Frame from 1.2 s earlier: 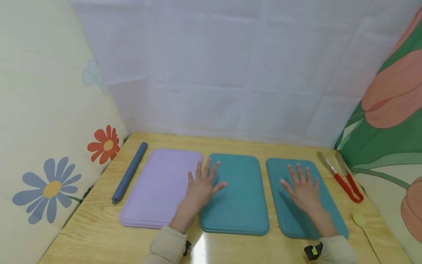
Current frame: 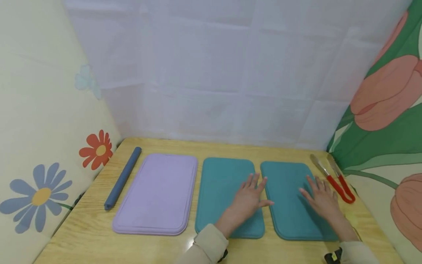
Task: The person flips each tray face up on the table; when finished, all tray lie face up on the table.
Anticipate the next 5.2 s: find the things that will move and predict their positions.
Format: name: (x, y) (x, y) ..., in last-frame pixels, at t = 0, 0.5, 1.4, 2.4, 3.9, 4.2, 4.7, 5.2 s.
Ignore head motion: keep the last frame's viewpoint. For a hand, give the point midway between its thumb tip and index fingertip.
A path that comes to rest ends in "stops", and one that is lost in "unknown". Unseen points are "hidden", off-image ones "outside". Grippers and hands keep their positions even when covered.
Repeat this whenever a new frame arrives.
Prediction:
left hand: (255, 189) (263, 191) (267, 202) stops
right hand: (288, 182) (293, 184) (295, 187) (297, 190) (303, 187) (307, 191) (309, 189) (311, 188)

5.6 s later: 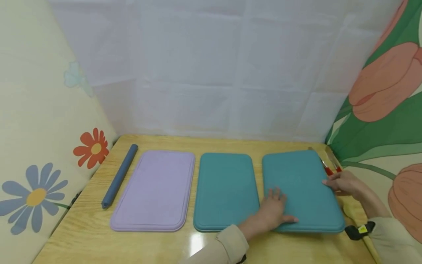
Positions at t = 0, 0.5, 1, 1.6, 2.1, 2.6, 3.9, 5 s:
teal plastic tray: (301, 190) (303, 189) (303, 185) (302, 184) (300, 180) (297, 176) (286, 171) (282, 174)
left hand: (276, 204) (291, 213) (300, 212) (306, 211) (306, 208) (301, 201) (292, 189) (276, 187)
right hand: (310, 179) (316, 178) (309, 172) (307, 165) (303, 159) (297, 152) (276, 145) (272, 178)

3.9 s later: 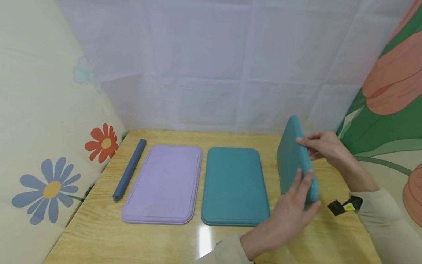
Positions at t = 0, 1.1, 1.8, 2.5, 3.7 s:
teal plastic tray: (295, 166) (290, 168) (290, 171) (290, 174) (300, 185)
left hand: (301, 184) (284, 182) (278, 182) (266, 176) (258, 176)
right hand: (284, 139) (280, 173) (283, 172) (291, 179) (307, 185)

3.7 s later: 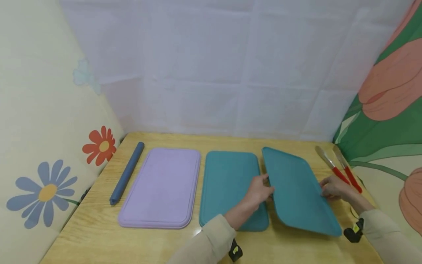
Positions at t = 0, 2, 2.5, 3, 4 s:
right hand: (305, 190) (314, 187) (316, 187) (314, 183) (267, 169)

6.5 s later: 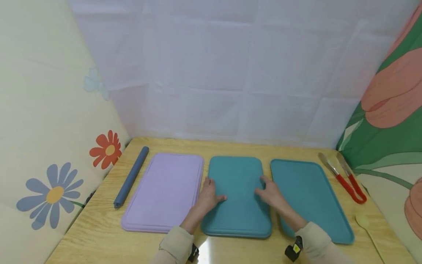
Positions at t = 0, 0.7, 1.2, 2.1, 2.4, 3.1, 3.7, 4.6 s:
teal plastic tray: (237, 195) (237, 193) (237, 192) (237, 191) (237, 190) (236, 188) (236, 187) (238, 185)
left hand: (205, 186) (205, 185) (206, 184) (210, 198) (215, 202) (229, 209) (237, 212) (241, 214)
right hand: (245, 181) (249, 179) (249, 176) (248, 173) (248, 172) (246, 169) (246, 167) (245, 162)

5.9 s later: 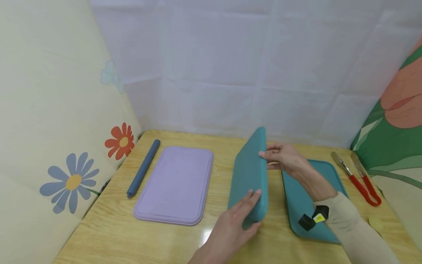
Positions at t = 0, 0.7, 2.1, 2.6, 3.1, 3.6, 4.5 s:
teal plastic tray: (251, 177) (245, 175) (242, 180) (239, 182) (241, 183) (247, 186) (247, 192)
left hand: (246, 206) (239, 205) (218, 196) (210, 192) (204, 181) (207, 176) (206, 179)
right hand: (248, 150) (237, 147) (240, 176) (246, 182) (251, 185) (254, 186) (258, 188)

